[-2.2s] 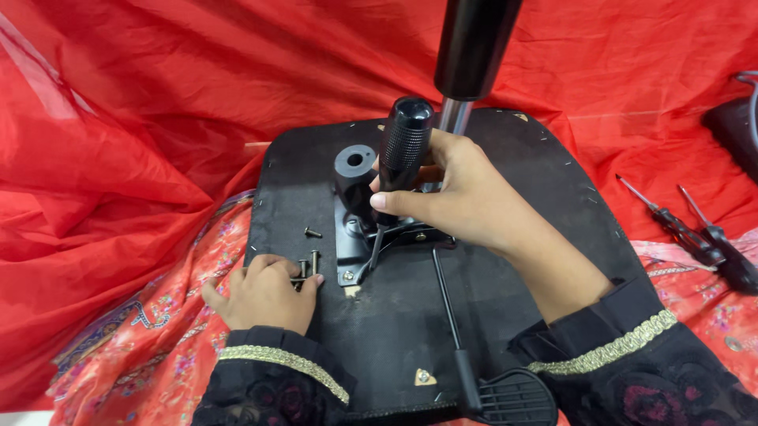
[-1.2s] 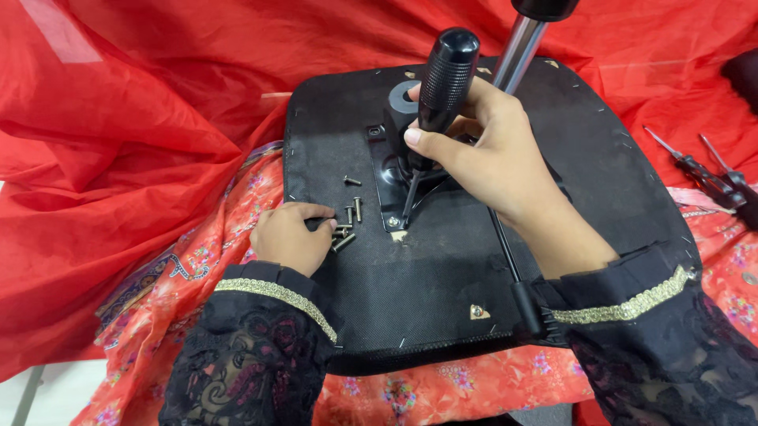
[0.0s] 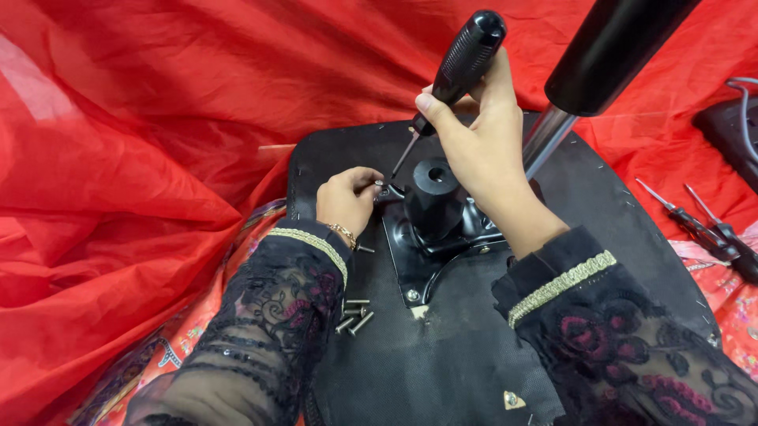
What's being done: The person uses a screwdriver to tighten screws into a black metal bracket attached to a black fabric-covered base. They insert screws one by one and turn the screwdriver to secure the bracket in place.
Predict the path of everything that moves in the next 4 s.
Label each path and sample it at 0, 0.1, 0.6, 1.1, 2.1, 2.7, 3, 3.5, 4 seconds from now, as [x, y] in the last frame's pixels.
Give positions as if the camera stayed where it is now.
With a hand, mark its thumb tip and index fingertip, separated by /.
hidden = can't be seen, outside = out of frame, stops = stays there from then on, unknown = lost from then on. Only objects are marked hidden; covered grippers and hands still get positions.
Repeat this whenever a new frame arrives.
large black-handled screwdriver: [450, 85] [443, 83] [422, 87] [437, 90] [419, 97] stops
right hand: [424, 96]/[462, 46] [422, 99]/[452, 58] [403, 101]/[429, 63] [416, 99]/[448, 62] [402, 111]/[429, 77] [399, 109]/[427, 81] [400, 109]/[430, 82] [398, 109]/[425, 77] [398, 111]/[425, 73]

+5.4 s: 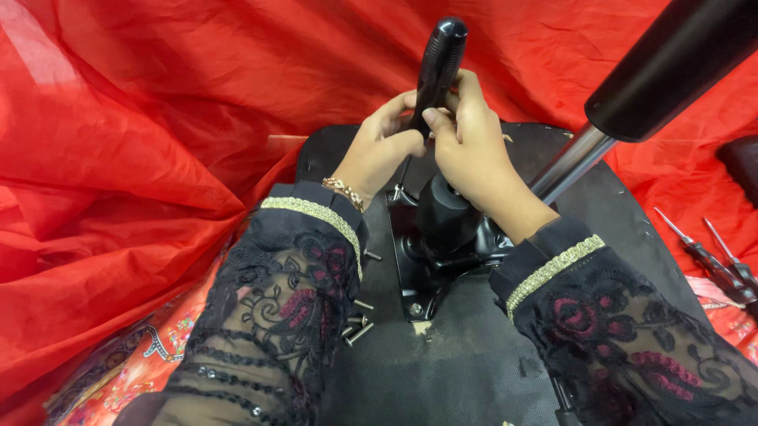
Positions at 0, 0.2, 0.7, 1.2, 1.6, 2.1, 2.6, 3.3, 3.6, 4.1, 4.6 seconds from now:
large black-handled screwdriver: [431, 88] [432, 86] [432, 91] [424, 94] [433, 90] [432, 91] [434, 94] [430, 84] [416, 75] [431, 73] [425, 78]
left hand: [423, 139]/[428, 90] [444, 105]/[440, 59] [450, 110]/[444, 69] [444, 112]/[434, 68] [441, 113]/[426, 77] [448, 114]/[419, 88] [445, 120]/[419, 94] [390, 194]/[397, 179] [401, 193]/[399, 185] [408, 194]/[403, 182] [407, 190]/[399, 181]
right hand: [429, 113]/[435, 80] [431, 113]/[430, 86] [428, 115]/[428, 83] [421, 125]/[418, 100] [426, 114]/[423, 86] [418, 124]/[426, 93] [419, 128]/[414, 94] [403, 104]/[418, 107] [405, 94]/[437, 43] [410, 81]/[434, 67] [408, 95]/[440, 47]

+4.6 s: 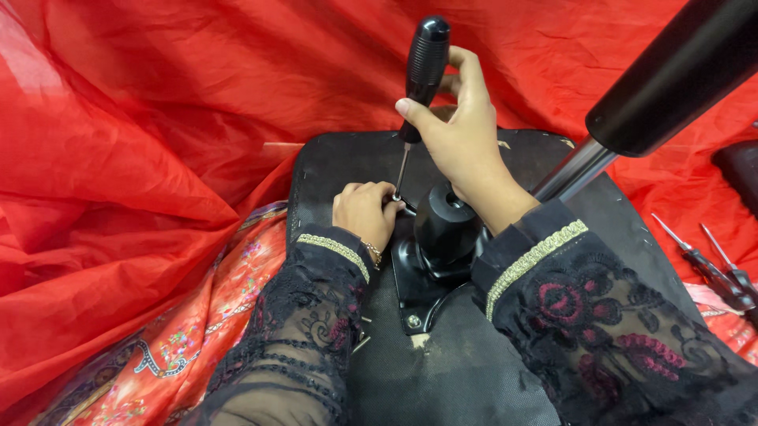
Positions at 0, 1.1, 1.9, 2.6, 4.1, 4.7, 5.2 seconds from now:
large black-handled screwdriver: [420, 90] [438, 86] [425, 91] [432, 94] [431, 100] [433, 89] [434, 91]
right hand: [402, 107]/[435, 58] [420, 99]/[437, 72] [404, 98]/[441, 38] [413, 101]/[444, 52] [396, 98]/[431, 80] [402, 81]/[436, 68] [408, 86]/[439, 67]

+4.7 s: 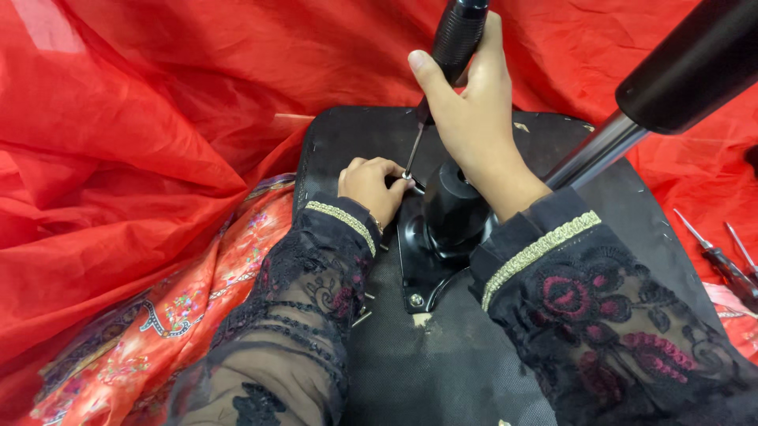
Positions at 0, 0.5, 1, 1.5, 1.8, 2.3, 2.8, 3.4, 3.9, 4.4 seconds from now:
large black-handled screwdriver: [447, 64] [448, 66] [467, 69] [458, 60] [462, 68] [468, 64] [462, 60] [456, 62] [456, 57] [444, 56]
left hand: [412, 181]/[401, 176] [411, 180]/[407, 169] [418, 185]/[414, 168] [412, 182]/[413, 171] [414, 184]/[417, 175] [412, 186]/[413, 172] [417, 187]/[409, 178] [417, 183]/[408, 175] [415, 183]/[417, 170] [419, 184]/[409, 177]
right hand: [414, 54]/[451, 41] [420, 60]/[454, 40] [450, 71]/[499, 7] [437, 62]/outside [439, 68]/outside [448, 66]/[490, 25] [450, 63]/[487, 6] [439, 60]/[476, 1] [441, 60]/outside [426, 67]/[465, 15]

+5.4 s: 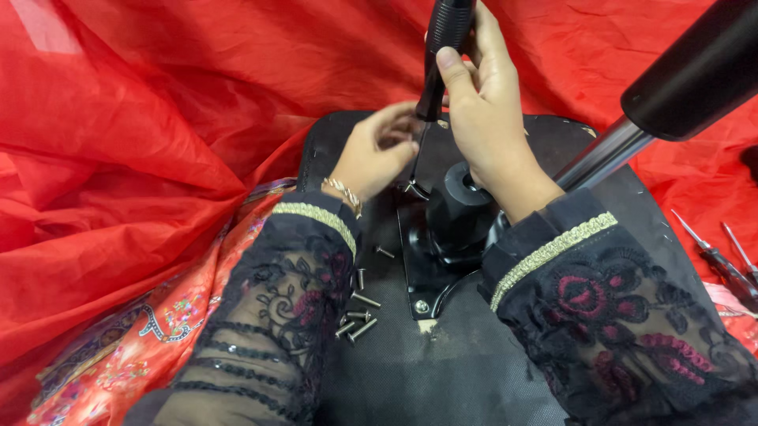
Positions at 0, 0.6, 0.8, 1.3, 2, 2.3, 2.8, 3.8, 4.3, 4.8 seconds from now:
large black-handled screwdriver: [436, 64] [447, 67] [452, 60] [476, 65] [494, 81] [496, 83] [492, 82] [487, 76] [485, 77] [462, 72]
silver screw: [409, 186] [409, 186] [409, 186] [397, 179] [403, 170] [407, 171] [414, 172] [414, 174] [414, 174] [405, 180]
left hand: [420, 148]/[429, 105] [447, 94]/[441, 71] [449, 88]/[441, 50] [390, 175]/[391, 172] [400, 169]/[406, 158] [410, 172]/[411, 162] [412, 179]/[416, 167] [414, 179]/[413, 168] [414, 181]/[413, 168] [421, 117]/[437, 58]
right hand: [440, 52]/outside [428, 51]/[450, 36] [432, 55]/[456, 29] [460, 39]/[486, 26] [510, 48]/[537, 35] [508, 48]/[547, 22] [504, 50]/[540, 26] [478, 61]/[517, 23] [476, 58]/[514, 19] [455, 64]/[493, 25]

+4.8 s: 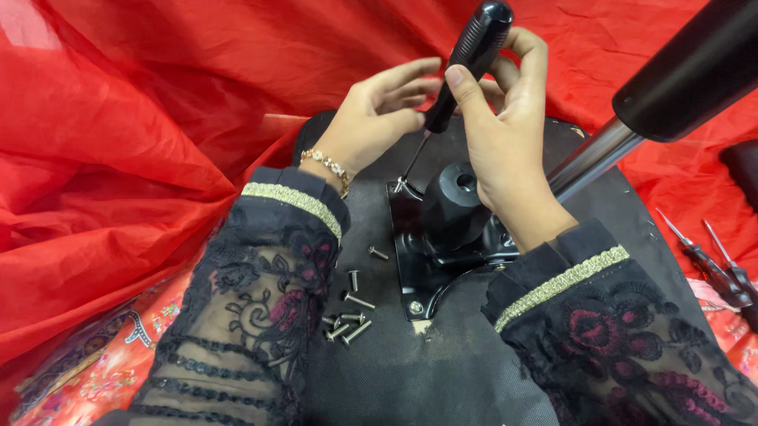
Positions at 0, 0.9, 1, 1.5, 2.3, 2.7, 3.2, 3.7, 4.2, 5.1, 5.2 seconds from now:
large black-handled screwdriver: [458, 80] [448, 78] [453, 79] [432, 80] [438, 76] [473, 82] [465, 74] [462, 73] [468, 78] [461, 69] [460, 64]
silver screw: [400, 185] [400, 185] [400, 185] [400, 185] [400, 185] [411, 182] [410, 181] [411, 183] [407, 181] [414, 182] [416, 179]
left hand: [416, 124]/[432, 65] [433, 109]/[435, 79] [437, 111]/[434, 81] [428, 116]/[421, 92] [398, 145]/[415, 114] [414, 189]/[411, 170] [414, 185]/[406, 173] [414, 186]/[413, 177] [414, 190]/[411, 174] [416, 189]/[411, 176] [416, 187]/[415, 171]
right hand: [452, 72]/[490, 33] [431, 76]/[469, 19] [434, 83]/[472, 29] [422, 89]/[442, 44] [427, 88]/[459, 25] [438, 88]/[492, 37] [448, 88]/[477, 38] [442, 86]/[481, 38] [436, 82]/[480, 41] [438, 78]/[478, 36] [438, 71]/[481, 19]

